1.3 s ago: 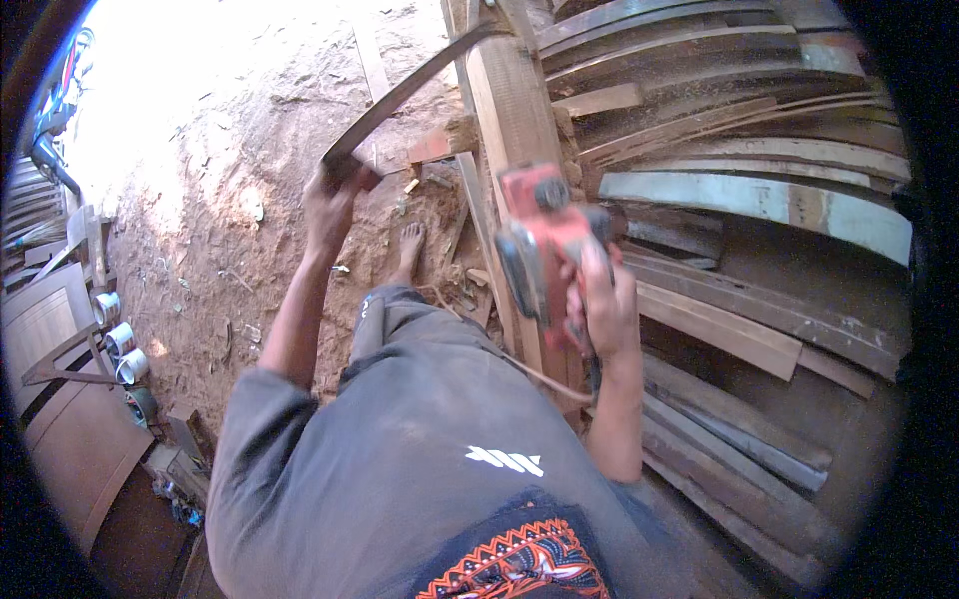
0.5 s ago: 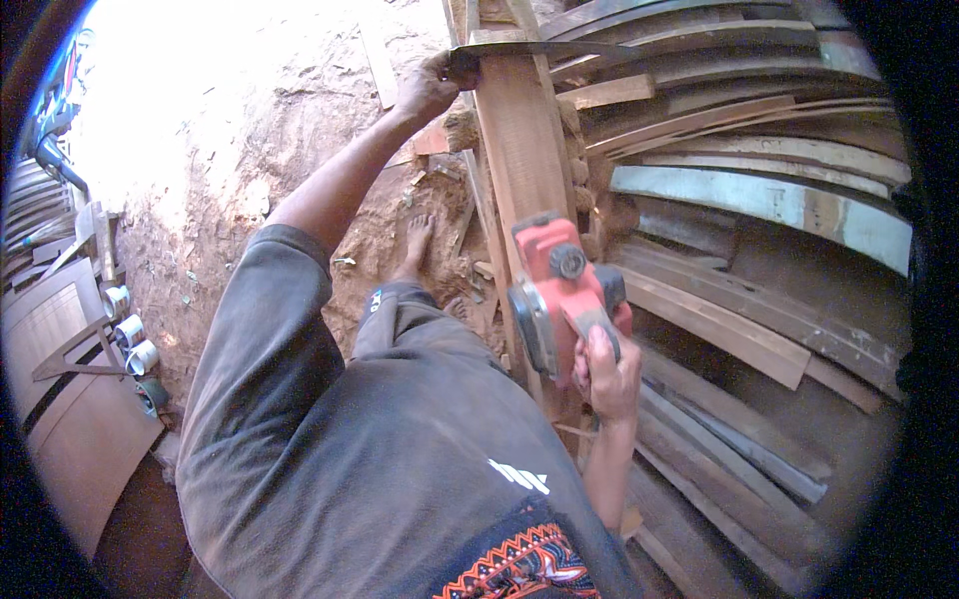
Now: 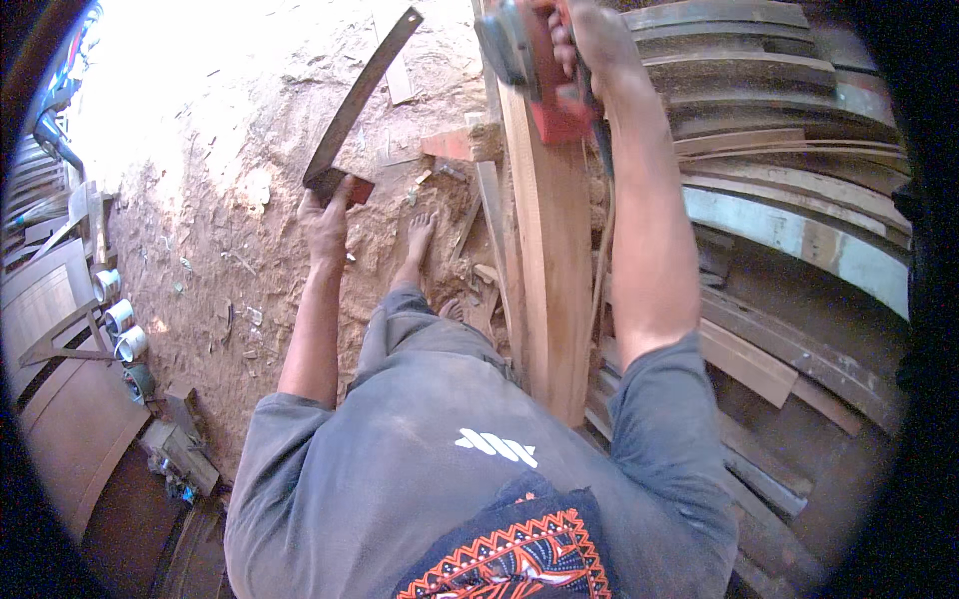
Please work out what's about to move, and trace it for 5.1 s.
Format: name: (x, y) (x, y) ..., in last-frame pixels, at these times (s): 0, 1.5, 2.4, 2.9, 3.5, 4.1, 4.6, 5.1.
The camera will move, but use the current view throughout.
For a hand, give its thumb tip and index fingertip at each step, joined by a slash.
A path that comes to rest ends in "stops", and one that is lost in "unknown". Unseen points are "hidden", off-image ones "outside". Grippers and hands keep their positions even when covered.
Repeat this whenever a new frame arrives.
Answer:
red electric hand planer: (536, 57) (559, 482) stops
metal try square with red handle: (351, 112) (412, 307) (499, 343) (550, 414) (575, 434) (561, 437) (578, 432) (577, 437)
long squared wooden beam: (548, 210) (548, 210) (548, 313) (602, 383) (653, 343) (652, 355) (663, 361) (661, 368)
left hand: (348, 180)/(341, 175) (408, 317)/(406, 317) (524, 360)/(518, 349) (578, 444)/(581, 411) (605, 466)/(608, 414) (593, 455)/(591, 422) (610, 460)/(603, 415) (609, 458)/(603, 413)
right hand: outside/(551, 28) (568, 470)/(555, 472) (540, 386)/(597, 358) (587, 465)/(685, 460) (632, 484)/(714, 444) (621, 491)/(711, 461) (651, 458)/(712, 425) (644, 467)/(705, 428)

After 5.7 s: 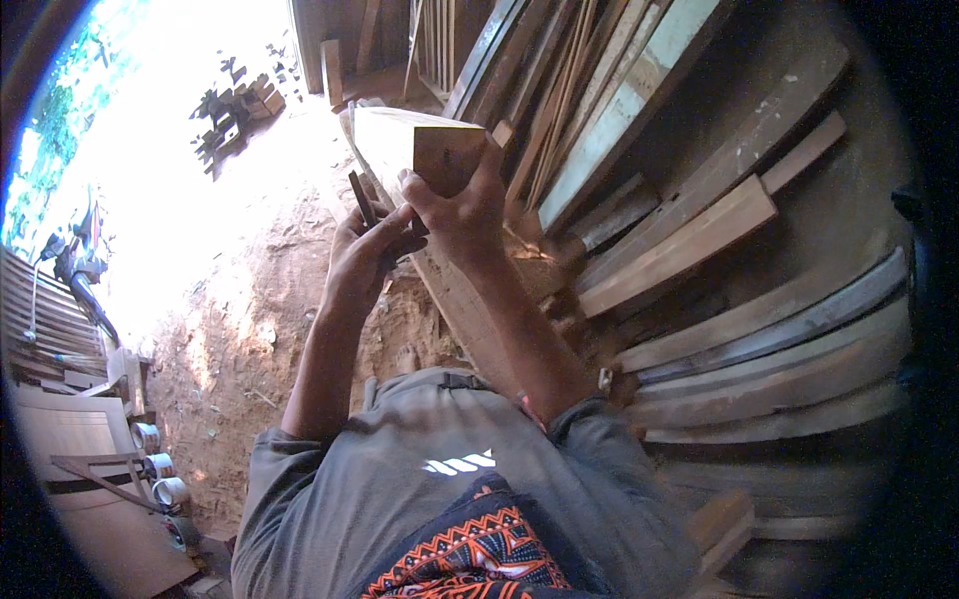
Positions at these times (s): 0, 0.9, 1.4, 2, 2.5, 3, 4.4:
red electric hand planer: (529, 409) (529, 409) (539, 413) (550, 417) (558, 423) (475, 353) (449, 308)
metal try square with red handle: (363, 201) (396, 301) (337, 312) (486, 293) (485, 295) (357, 291) (328, 304)
long squared wooden beam: (412, 147) (419, 212) (420, 224) (443, 249) stops
left hand: (402, 208)/(400, 210) (427, 320)/(419, 315) (346, 331)/(353, 324) (445, 332)/(449, 318) (445, 326)/(448, 317) (367, 339)/(363, 333) (339, 348)/(338, 347)
right hand: (409, 177)/(461, 135) (456, 308)/(493, 249) (471, 333)/(483, 280) (570, 397)/(594, 372) (585, 431)/(577, 449) (532, 360)/(537, 388) (515, 327)/(524, 357)

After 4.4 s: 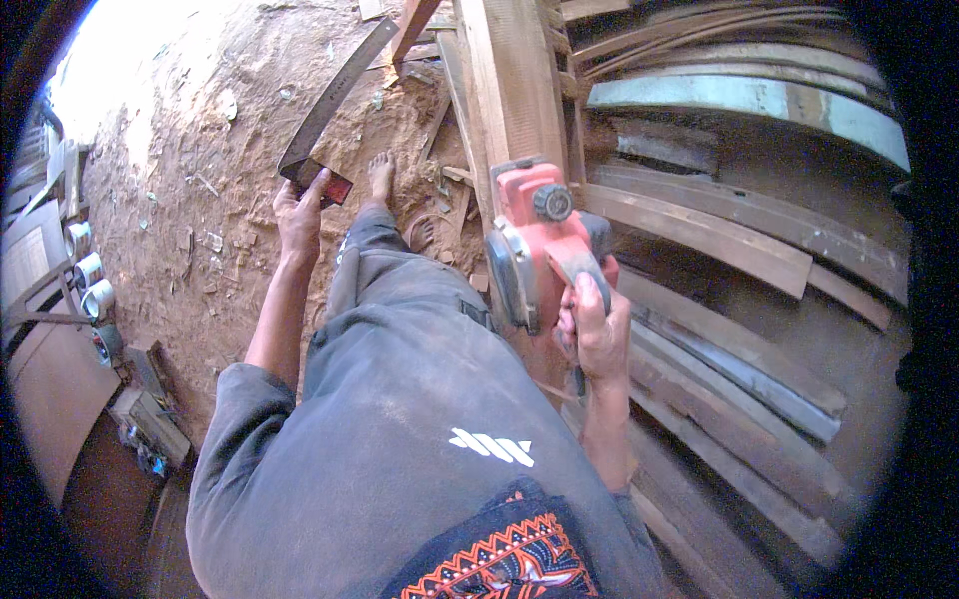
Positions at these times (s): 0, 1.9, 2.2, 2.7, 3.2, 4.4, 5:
red electric hand planer: (548, 252) (572, 354) (572, 347) (575, 245) (574, 178) (562, 395) (573, 396)
metal try square with red handle: (324, 111) (551, 181) (557, 192) (398, 116) (357, 97) (557, 242) (564, 229)
left hand: (323, 174)/(320, 170) (491, 200)/(493, 194) (489, 211)/(495, 202) (365, 195)/(365, 186) (331, 187)/(325, 179) (495, 261)/(495, 254) (492, 247)/(509, 238)
right hand: (583, 277)/(570, 306) (601, 387)/(573, 378) (603, 371)/(576, 380) (619, 215)/(587, 247) (614, 110)/(572, 143) (589, 412)/(562, 406) (596, 425)/(571, 416)

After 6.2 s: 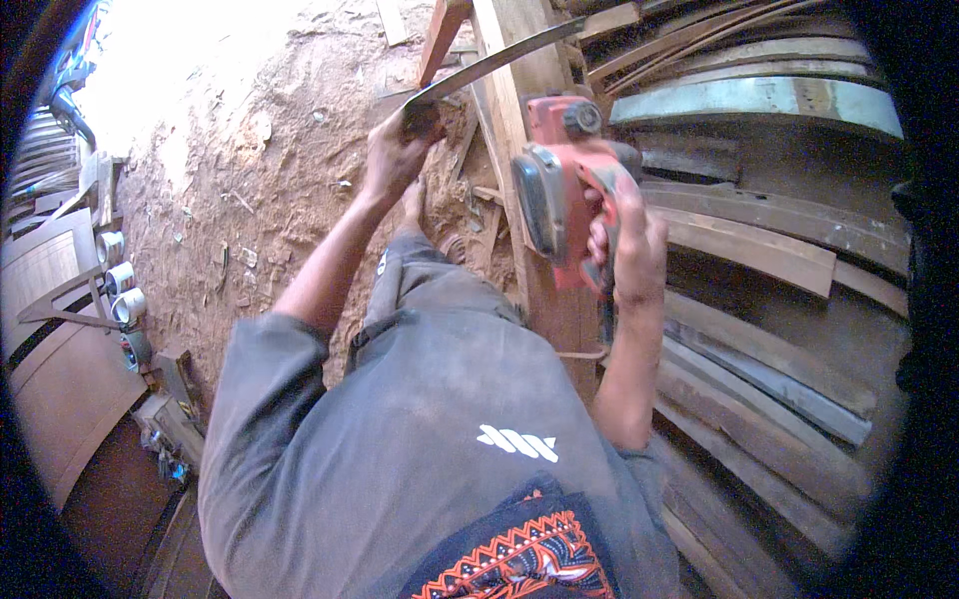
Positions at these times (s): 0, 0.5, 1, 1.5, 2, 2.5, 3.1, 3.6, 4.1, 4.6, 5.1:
red electric hand planer: (569, 183) (598, 293) (594, 285) (577, 181) (578, 131) (607, 219) (591, 204) (564, 66) outside (618, 177) (622, 335)
metal try square with red handle: (474, 72) (546, 63) (553, 100) (393, 99) (492, 2) (538, 1) outside outside outside (505, 57) (554, 74)
left hand: (441, 127)/(437, 114) (496, 88)/(495, 76) (497, 134)/(495, 120) (383, 161)/(381, 157) (454, 35)/(449, 28) (487, 22)/(482, 13) outside outside (370, 42)/(365, 40) (457, 98)/(456, 91) (501, 97)/(508, 85)
right hand: (628, 188)/(597, 216) (629, 318)/(609, 339) (628, 300)/(605, 324) (614, 145)/(594, 181) (639, 138)/(603, 156) (640, 252)/(613, 260) (622, 227)/(605, 251) (596, 70)/(585, 102) outside (685, 199)/(642, 201) (650, 354)/(629, 349)

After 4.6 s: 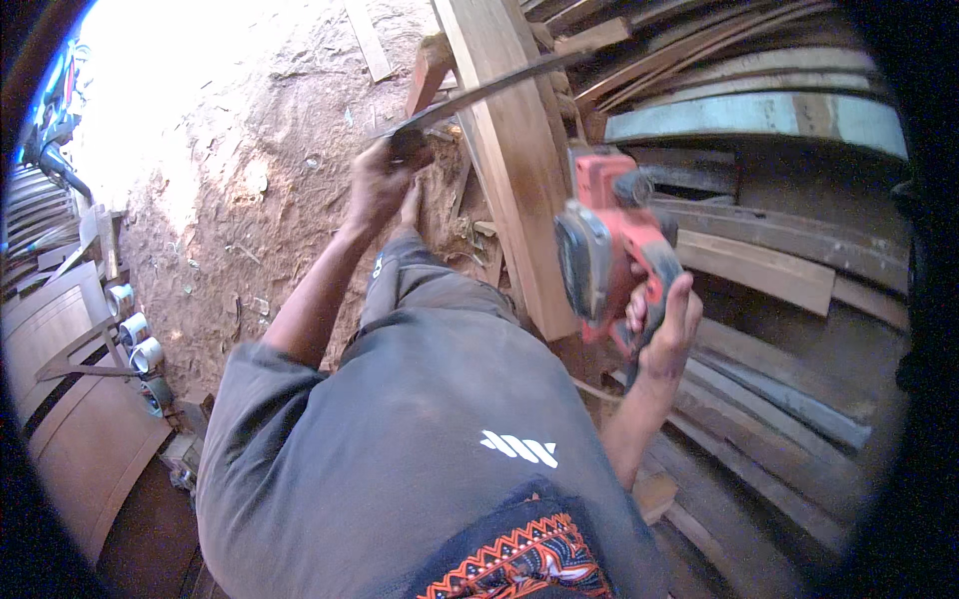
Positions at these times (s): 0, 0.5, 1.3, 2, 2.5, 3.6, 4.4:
red electric hand planer: (611, 247) (621, 392) (615, 382) (616, 365) (609, 358) (541, 113) (602, 371)
metal try square with red handle: (472, 97) (533, 107) (520, 61) (548, 72) (543, 47) (326, 135) (378, 170)
left hand: (422, 156)/(420, 146) (475, 143)/(481, 127) (473, 103)/(469, 81) (493, 106)/(492, 84) (488, 82)/(481, 67) (339, 202)/(334, 198) (389, 224)/(385, 219)
right hand: (690, 276)/(640, 268) (651, 415)/(631, 407) (646, 412)/(624, 405) (654, 415)/(626, 408) (643, 395)/(619, 399) (583, 22)/(570, 64) (640, 400)/(614, 402)

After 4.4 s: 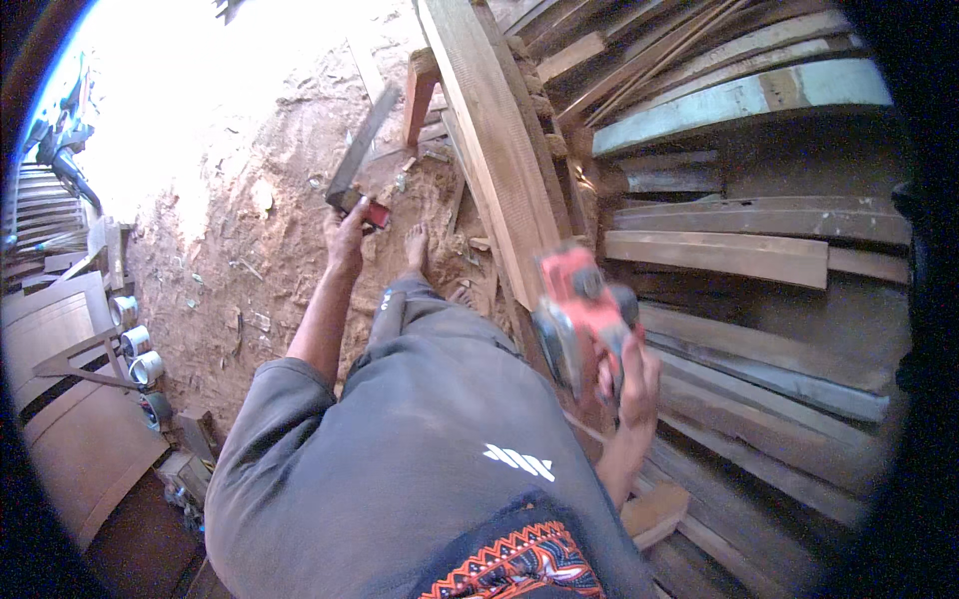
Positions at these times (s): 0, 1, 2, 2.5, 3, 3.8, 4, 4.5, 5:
red electric hand planer: (584, 322) (578, 382) hidden hidden (582, 394) stops
metal try square with red handle: (357, 154) (428, 229) (369, 108) (360, 102) (386, 87) (394, 76) (417, 65) (437, 56) (435, 49)
long squared wooden beam: (494, 135) (494, 135) (465, 44) (453, 40) (486, 38) (488, 28) (496, 18) (509, 15) (521, 19)
left hand: (366, 204)/(363, 202) (453, 229)/(456, 238) (410, 113)/(431, 114) (395, 111)/(417, 122) (435, 96)/(446, 106) (447, 86)/(460, 95) (480, 76)/(484, 90) (506, 69)/(506, 84) (506, 65)/(486, 86)
right hand: (631, 342)/(604, 357) (601, 376)/(613, 371) (454, 152)/(561, 62) (448, 139)/(554, 56) (486, 121)/(570, 45) (496, 106)/(573, 33) (517, 101)/(582, 30) (539, 91)/(608, 26) (542, 88)/(609, 39)

